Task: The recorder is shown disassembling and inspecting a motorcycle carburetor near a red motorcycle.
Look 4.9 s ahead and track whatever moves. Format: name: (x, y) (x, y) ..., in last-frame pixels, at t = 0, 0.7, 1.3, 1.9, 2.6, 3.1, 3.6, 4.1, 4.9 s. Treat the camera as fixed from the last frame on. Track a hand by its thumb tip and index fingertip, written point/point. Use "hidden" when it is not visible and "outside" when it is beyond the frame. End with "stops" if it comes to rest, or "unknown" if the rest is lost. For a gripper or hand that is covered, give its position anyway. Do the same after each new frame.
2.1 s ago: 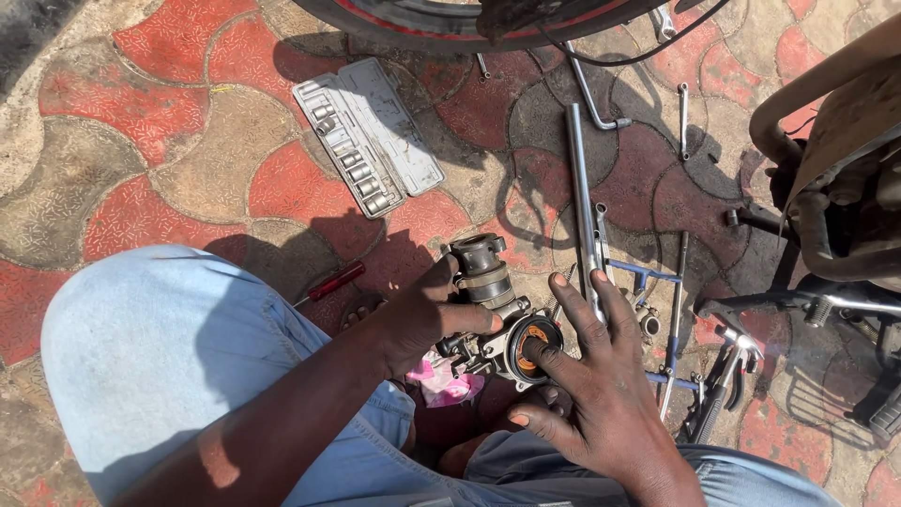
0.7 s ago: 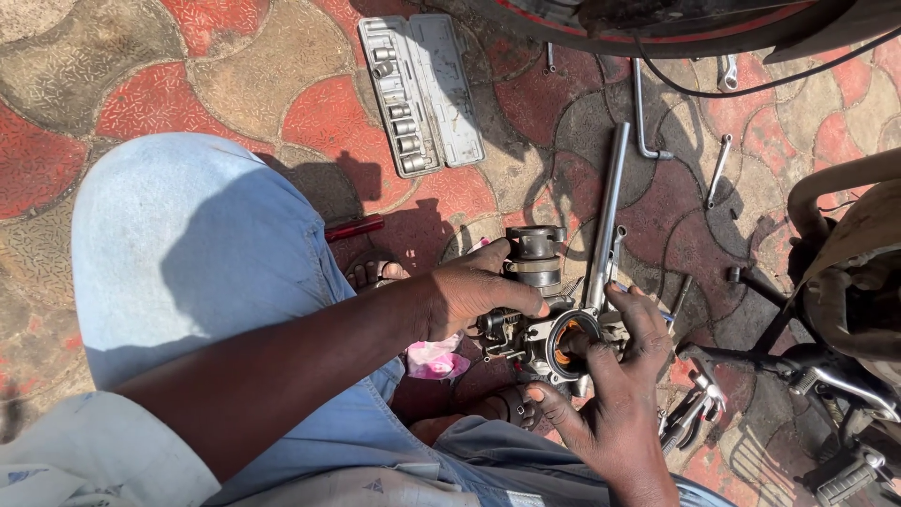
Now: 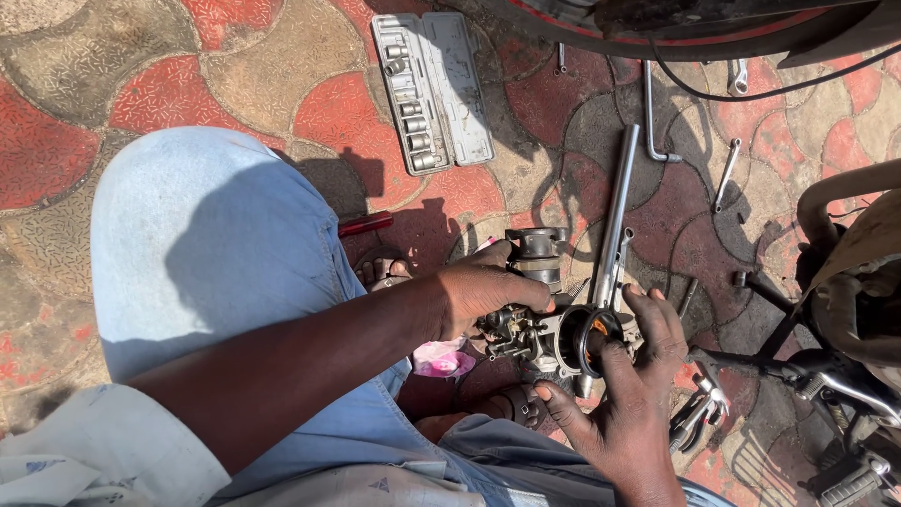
left hand: (549, 310)/(543, 267) (553, 309)/(551, 265) (552, 308)/(547, 267) (549, 303)/(545, 263) (546, 306)/(547, 264) (549, 304)/(560, 260) stops

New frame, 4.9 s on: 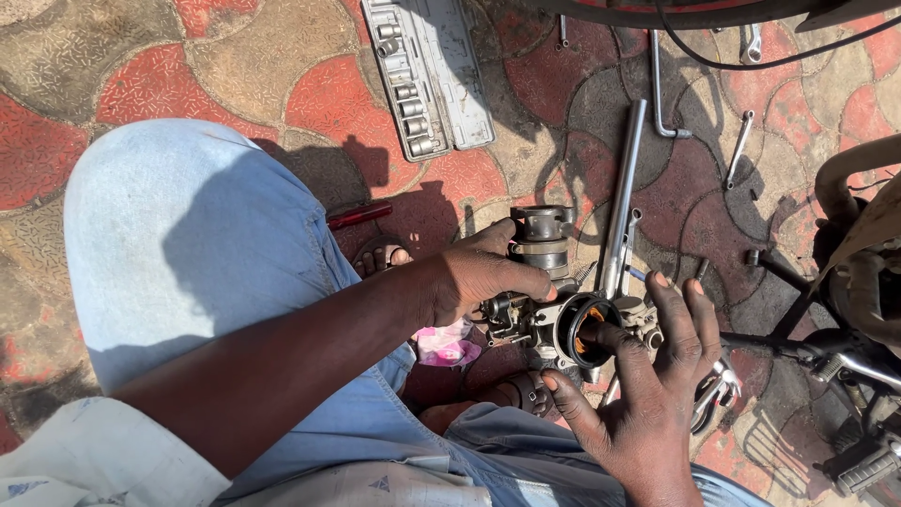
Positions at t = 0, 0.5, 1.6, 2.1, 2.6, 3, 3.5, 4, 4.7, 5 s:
black diaphragm slide with orange center: (593, 330) (581, 325) (581, 328) (594, 335) (603, 335) (583, 325) (585, 332) (628, 342) (584, 333) (581, 337)
right hand: (545, 373)/(600, 333) (529, 367)/(579, 333) (532, 368)/(582, 333) (539, 374)/(590, 342) (540, 379)/(593, 340) (548, 381)/(592, 341) (532, 372)/(585, 342) (585, 354)/(617, 342) (538, 380)/(577, 345) (528, 379)/(577, 348)

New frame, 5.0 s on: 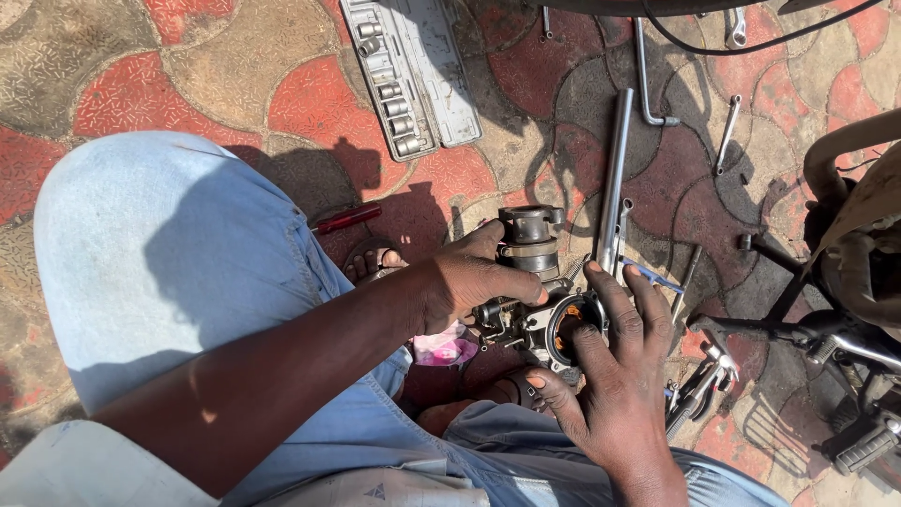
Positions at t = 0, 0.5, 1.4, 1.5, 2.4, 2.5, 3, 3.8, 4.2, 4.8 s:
metal carburetor body: (527, 296) (525, 289) (532, 289) (530, 289) (511, 251) (494, 218) (478, 229) (477, 241) (477, 244) (468, 234)
black diaphragm slide with orange center: (574, 330) (572, 320) (574, 324) (571, 325) (550, 276) (537, 237) (523, 246) (521, 262) (525, 264) (513, 246)
long coil spring: hidden hidden hidden hidden hidden hidden hidden (566, 279) (551, 288) (512, 249)
left hand: (542, 300)/(545, 249) (541, 293)/(541, 239) (544, 288)/(544, 237) (544, 289)/(545, 242) (521, 218)/(509, 208) (494, 183)/(486, 174) (471, 203)/(459, 193) (479, 219)/(460, 204) (481, 220)/(466, 206) (461, 208)/(448, 197)
right hand: (522, 374)/(571, 340) (516, 377)/(565, 323) (522, 372)/(566, 325) (522, 374)/(563, 327) (671, 348)/(690, 323) (666, 321)/(676, 315) (547, 306)/(560, 323) (519, 290)/(541, 260) (533, 309)/(577, 245) (606, 265)/(604, 256)

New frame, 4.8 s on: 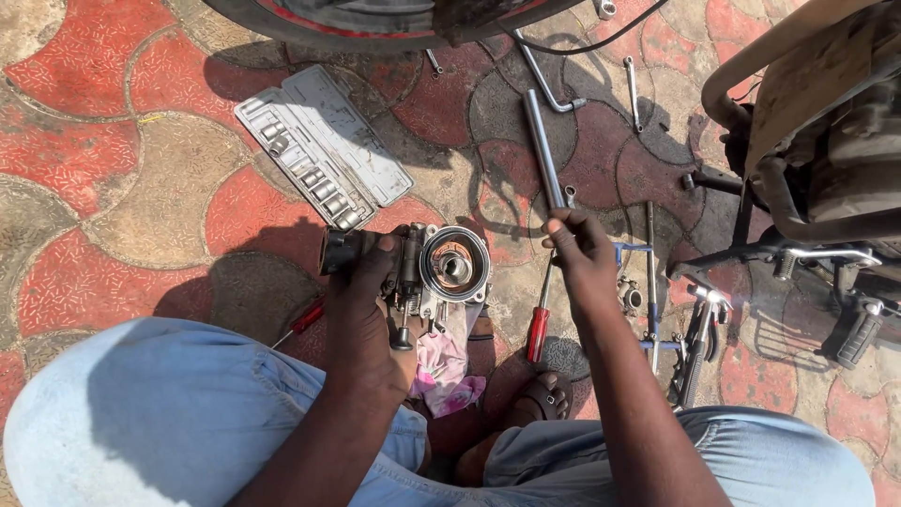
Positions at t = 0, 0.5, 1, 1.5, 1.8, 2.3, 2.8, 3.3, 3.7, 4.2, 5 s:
metal carburetor body: (408, 268) (412, 263) (415, 261) (425, 262) (422, 268) (415, 272) (418, 265) (420, 268) (419, 266) (425, 264) (454, 263)
black diaphragm slide with orange center: (455, 262) (460, 258) (464, 253) (473, 258) (468, 264) (471, 270) (472, 271) hidden hidden hidden hidden
long coil spring: (455, 265) (478, 266) (492, 255) (501, 260) (497, 269) (494, 273) hidden hidden hidden hidden hidden
round metal carburetor cap: hidden hidden (483, 306) (552, 284) (558, 296) (552, 267) (505, 271) (473, 275) (477, 270) (489, 275) (505, 284)
left hand: (391, 247)/(376, 240) (395, 243)/(384, 235) (393, 240)/(383, 231) (403, 242)/(392, 233) (407, 243)/(400, 238) (409, 243)/(389, 236) (413, 247)/(400, 232) (420, 245)/(403, 233) (421, 242)/(403, 228) (470, 295)/(417, 230) (507, 297)/(444, 238)
right hand: (555, 235)/(550, 226) (465, 314)/(475, 280) (475, 319)/(480, 287) (595, 265)/(553, 243) (601, 284)/(534, 261) (573, 298)/(562, 219) (486, 321)/(519, 229) (454, 325)/(485, 234) (477, 308)/(488, 228) (484, 321)/(508, 231) (490, 325)/(532, 245)

